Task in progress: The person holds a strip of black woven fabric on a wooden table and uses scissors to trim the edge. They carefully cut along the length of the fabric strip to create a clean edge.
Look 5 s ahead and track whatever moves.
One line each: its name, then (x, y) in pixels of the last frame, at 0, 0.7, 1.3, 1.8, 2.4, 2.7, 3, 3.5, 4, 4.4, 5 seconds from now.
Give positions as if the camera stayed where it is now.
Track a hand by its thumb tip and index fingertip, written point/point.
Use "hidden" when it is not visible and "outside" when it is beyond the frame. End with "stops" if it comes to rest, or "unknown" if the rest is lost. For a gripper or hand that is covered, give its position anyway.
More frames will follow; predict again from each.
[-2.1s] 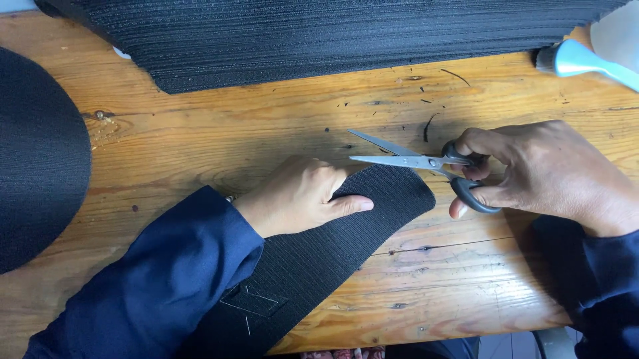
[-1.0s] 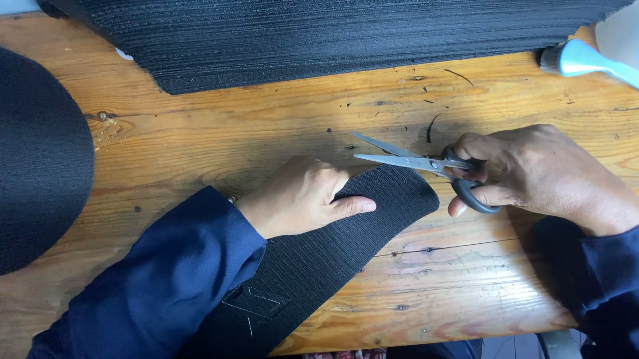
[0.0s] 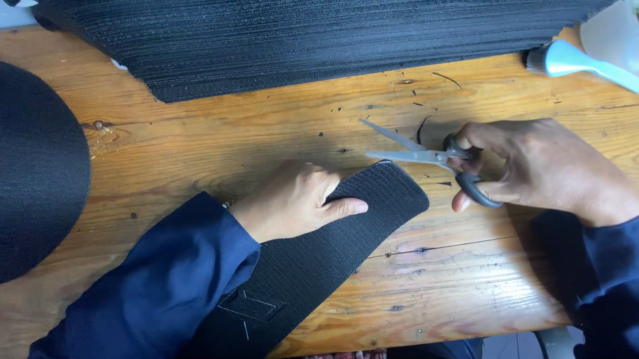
scissors with dark gray handles: (439, 158) (422, 164) (426, 166) (450, 141) (452, 114) (455, 102) (457, 97) (450, 106) (438, 139) (431, 162) (427, 166)
left hand: (364, 206)/(327, 199) (365, 207)/(325, 200) (364, 206)/(331, 197) (364, 206)/(319, 203) (365, 208)/(328, 201) (363, 208)/(312, 202) (369, 206)/(320, 207) (369, 206)/(323, 208) (365, 207)/(322, 199) (365, 207)/(326, 201) (363, 207)/(348, 190)
right hand: (461, 204)/(469, 170) (445, 213)/(454, 171) (447, 214)/(479, 176) (463, 187)/(476, 162) (441, 161)/(451, 137) (441, 150)/(449, 129) (436, 143)/(447, 124) (429, 154)/(442, 130) (442, 186)/(453, 150) (443, 201)/(463, 166) (442, 212)/(464, 170)

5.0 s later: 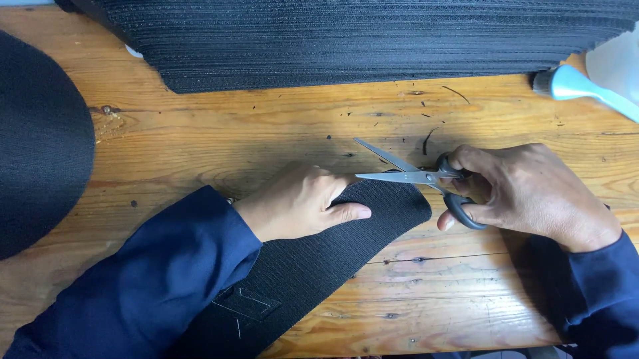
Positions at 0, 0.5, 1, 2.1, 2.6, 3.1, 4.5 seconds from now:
left hand: (365, 213)/(350, 195) (365, 213)/(358, 191) (366, 213)/(347, 199) (365, 213)/(359, 190) (366, 213)/(369, 184) (366, 213)/(343, 198) (365, 212)/(350, 197)
right hand: (441, 225)/(465, 184) (440, 225)/(466, 185) (443, 215)/(466, 185) (436, 220)/(470, 185) (440, 222)/(479, 190) (444, 221)/(478, 189) (450, 230)/(469, 187)

